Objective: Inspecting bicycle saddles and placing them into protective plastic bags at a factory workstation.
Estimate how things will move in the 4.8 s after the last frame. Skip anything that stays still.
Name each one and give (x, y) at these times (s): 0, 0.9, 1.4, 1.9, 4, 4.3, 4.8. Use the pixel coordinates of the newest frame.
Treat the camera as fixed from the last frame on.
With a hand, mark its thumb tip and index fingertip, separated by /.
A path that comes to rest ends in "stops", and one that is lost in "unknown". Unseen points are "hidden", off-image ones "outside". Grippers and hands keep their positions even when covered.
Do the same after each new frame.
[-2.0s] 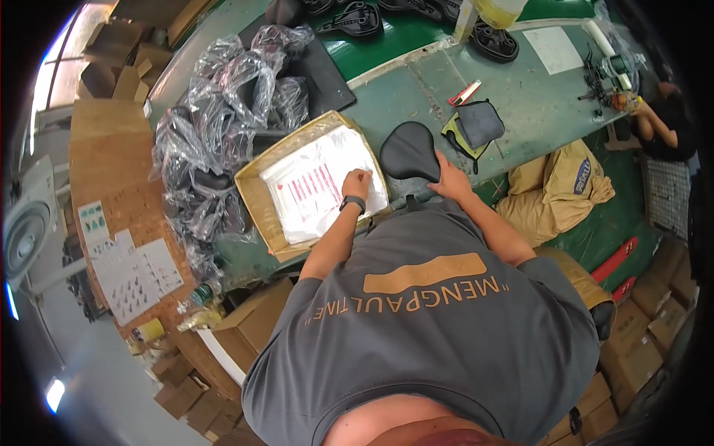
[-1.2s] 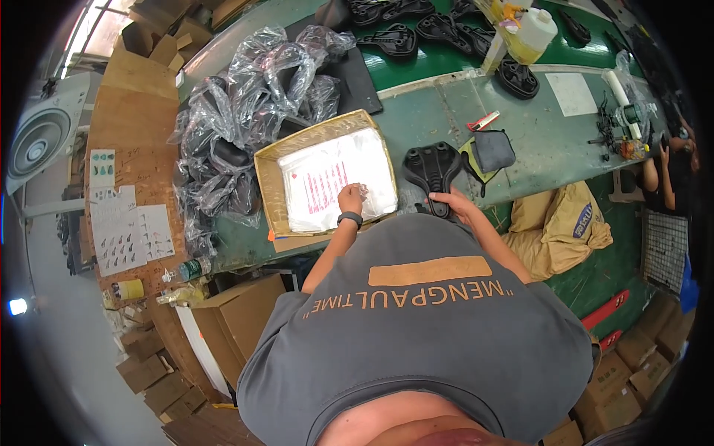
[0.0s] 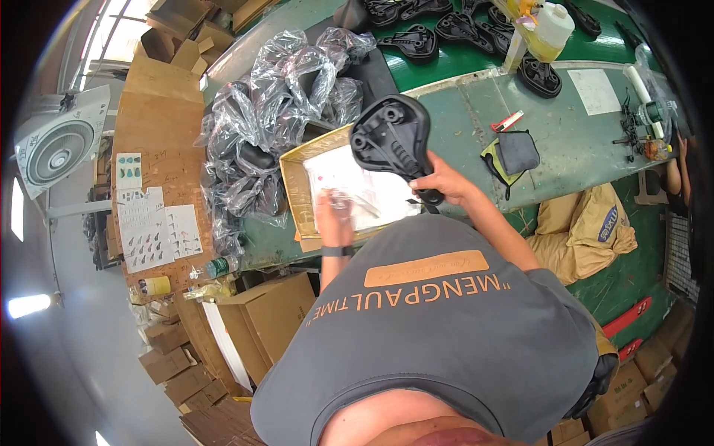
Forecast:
black bicycle saddle: (393, 138) (394, 141) (388, 138) (387, 133) (279, 68) (248, 105) (248, 105)
clear plastic bag with red print: (355, 195) (373, 194) (369, 191) (369, 190) (282, 77) (248, 107) (248, 107)
left hand: (330, 191)/(337, 190) (383, 186)/(389, 188) (389, 184)/(398, 189) (371, 184)/(380, 187) (272, 99)/(282, 97) (265, 151)/(266, 153) (337, 190)/(347, 192)
right hand: (412, 186)/(408, 158) (411, 186)/(406, 163) (407, 184)/(402, 156) (404, 181)/(398, 159) (412, 196)/(400, 156) (437, 205)/(436, 170) (411, 222)/(403, 191)

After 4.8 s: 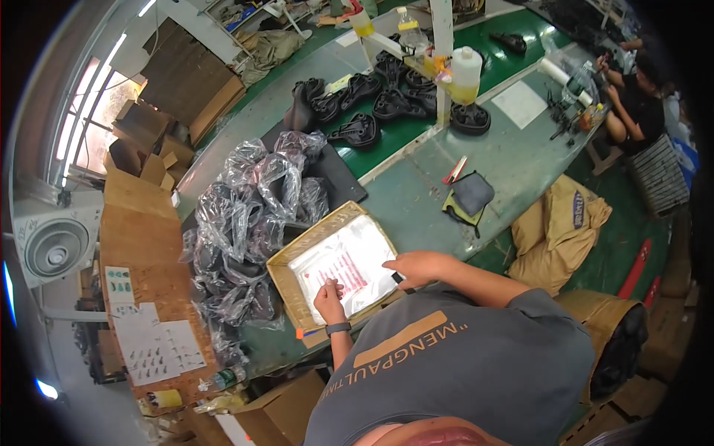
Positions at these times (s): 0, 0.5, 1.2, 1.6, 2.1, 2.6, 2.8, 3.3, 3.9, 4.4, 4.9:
black bicycle saddle: (470, 118) (470, 118) (470, 118) (479, 107) (478, 115) (488, 187) (468, 215) (417, 221) (420, 246) (434, 260) (424, 249)
left hand: (329, 280)/(338, 280) (406, 288)/(405, 286) (438, 234)/(440, 233) (441, 232)/(435, 232) (426, 223)/(422, 225) (416, 242)/(413, 242) (415, 250)/(413, 252) (381, 284)/(381, 276) (374, 267)/(372, 269) (386, 256)/(380, 258) (370, 257)/(376, 260)
right hand: (402, 287)/(386, 263) (427, 297)/(420, 268) (479, 217)/(480, 196) (470, 138)/(471, 121) (457, 122)/(458, 113) (482, 177)/(477, 168) (452, 205)/(452, 196) (431, 228)/(432, 203) (433, 264)/(444, 251) (438, 293)/(449, 282) (422, 254)/(420, 264)

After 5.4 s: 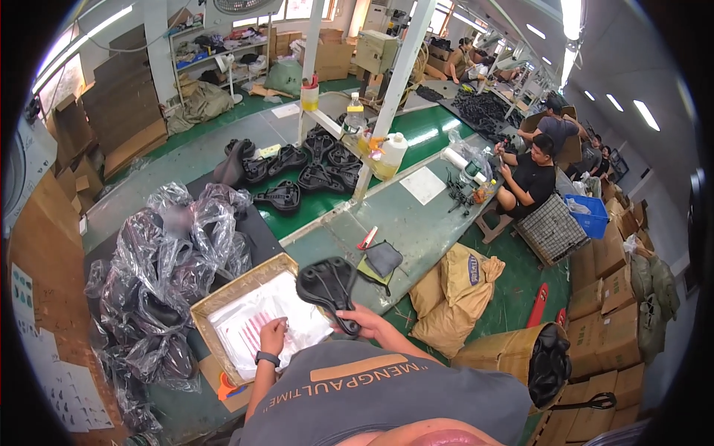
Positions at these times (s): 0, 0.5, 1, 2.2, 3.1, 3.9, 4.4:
black bicycle saddle: (328, 287) (274, 297) (278, 277) (287, 295) (287, 295) (185, 214) (218, 230)
clear plastic bag with red print: (266, 326) (263, 335) (269, 332) (285, 343) (262, 290) (183, 217) (219, 233)
left hand: (284, 321)/(286, 319) (279, 338)/(283, 331) (271, 335)/(273, 327) (269, 321)/(281, 308) (233, 300)/(238, 296) (180, 220)/(183, 219) (253, 278)/(262, 286)
right hand: (338, 313)/(335, 306) (294, 321)/(288, 319) (303, 313)/(294, 305) (332, 331)/(310, 318) (310, 319)/(297, 274) (283, 247)/(278, 232) (270, 195)/(277, 197)

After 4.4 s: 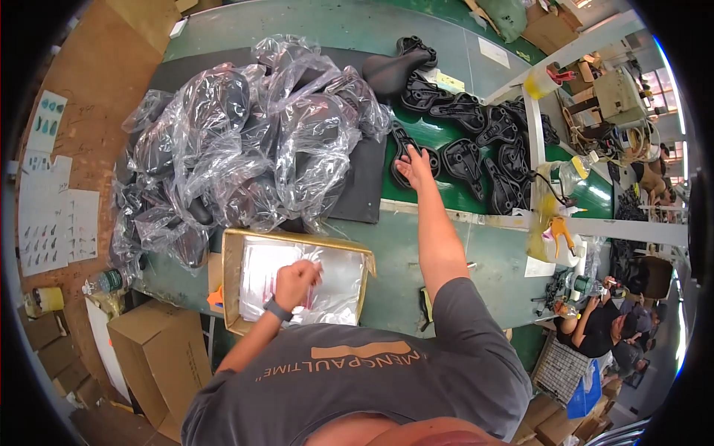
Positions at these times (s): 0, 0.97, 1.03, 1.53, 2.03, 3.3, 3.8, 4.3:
black bicycle saddle: (412, 159) (396, 301) (397, 300) (392, 325) (346, 301) (387, 285) (368, 135) (319, 147)
black bicycle saddle: (463, 165) (463, 165) (463, 165) (463, 165) (463, 165) (463, 165) (463, 165) (418, 155)
clear plastic bag with red print: (301, 281) (301, 281) (299, 280) (295, 287) (285, 313) (373, 304) (365, 143) (318, 152)
left hand: (315, 261)/(319, 273) (337, 294)/(328, 283) (336, 296)/(329, 287) (325, 305)/(321, 297) (321, 345)/(314, 344) (332, 399)/(338, 395) (346, 192)/(353, 186) (295, 210)/(305, 209)
right hand: (413, 147)/(418, 150) (376, 333)/(405, 322) (380, 332)/(406, 322) (375, 371)/(375, 351) (338, 366)/(333, 347) (367, 356)/(388, 326) (398, 285)/(410, 255) (424, 184)/(448, 169)

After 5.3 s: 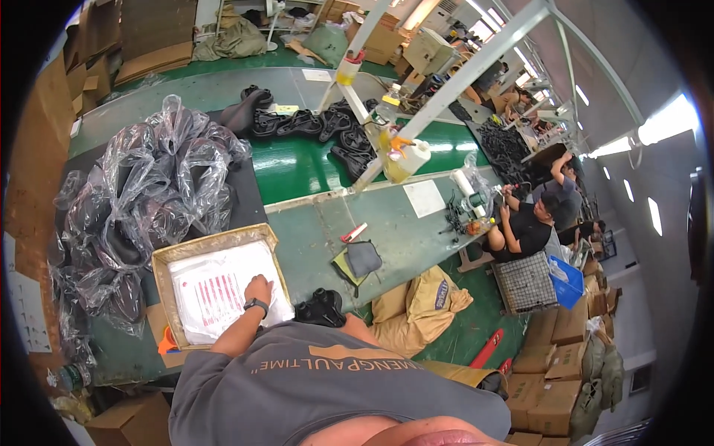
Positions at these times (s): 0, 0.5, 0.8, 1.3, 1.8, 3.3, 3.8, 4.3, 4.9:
black bicycle saddle: (320, 309) (322, 301) (279, 268) (282, 260) (277, 287) (183, 126) (188, 130) (193, 130) (185, 156)
black bicycle saddle: (268, 124) (268, 124) (268, 124) (268, 124) (268, 124) (268, 124) (270, 124) (274, 177) (313, 299)
smooth black bicycle saddle: (240, 116) (240, 116) (240, 116) (240, 116) (240, 116) (240, 116) (238, 114) (255, 145) (255, 145)
clear plastic bag with red print: (226, 294) (226, 292) (222, 305) (234, 309) (251, 286) (183, 136) (186, 140) (191, 137) (185, 161)
left hand: (271, 281)/(265, 281) (237, 276)/(241, 278) (259, 297)/(260, 297) (200, 295)/(205, 294) (253, 281)/(255, 283) (182, 203)/(181, 194) (181, 210)/(180, 195) (182, 205)/(181, 192) (246, 257)/(241, 247)
right hand: (334, 329)/(347, 319) (321, 320)/(316, 318) (298, 308)/(282, 294) (300, 296)/(286, 290) (299, 314)/(308, 266) (278, 193)/(280, 178) (239, 117)/(261, 111) (267, 185)/(275, 172) (310, 295)/(310, 295)

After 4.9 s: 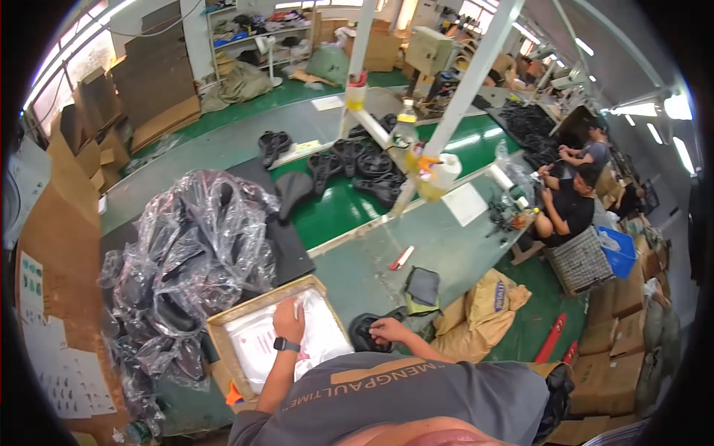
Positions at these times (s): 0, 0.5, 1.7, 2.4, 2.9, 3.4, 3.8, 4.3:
black bicycle saddle: (374, 331) (375, 324) (381, 322) (325, 325) (329, 300) (102, 312) hidden hidden
black bicycle saddle: (382, 190) (382, 190) (382, 190) (382, 190) (382, 190) (382, 190) (382, 190) (334, 209)
clear plastic bag with red print: (279, 340) (286, 340) (286, 355) (295, 370) (320, 336) (101, 304) hidden hidden
left hand: (301, 306)/(295, 297) (324, 328)/(321, 329) (299, 343)/(300, 335) (284, 348)/(289, 348) (330, 364)/(308, 337) (126, 293)/(127, 288) (295, 323)/(293, 317) (328, 324)/(325, 325)
right hand: (370, 330)/(371, 328) (387, 321)/(405, 302) (390, 349)/(386, 345) (357, 368)/(357, 329) (355, 364)/(347, 334) (368, 364)/(354, 338) (371, 344)/(365, 324) (333, 210)/(345, 199)

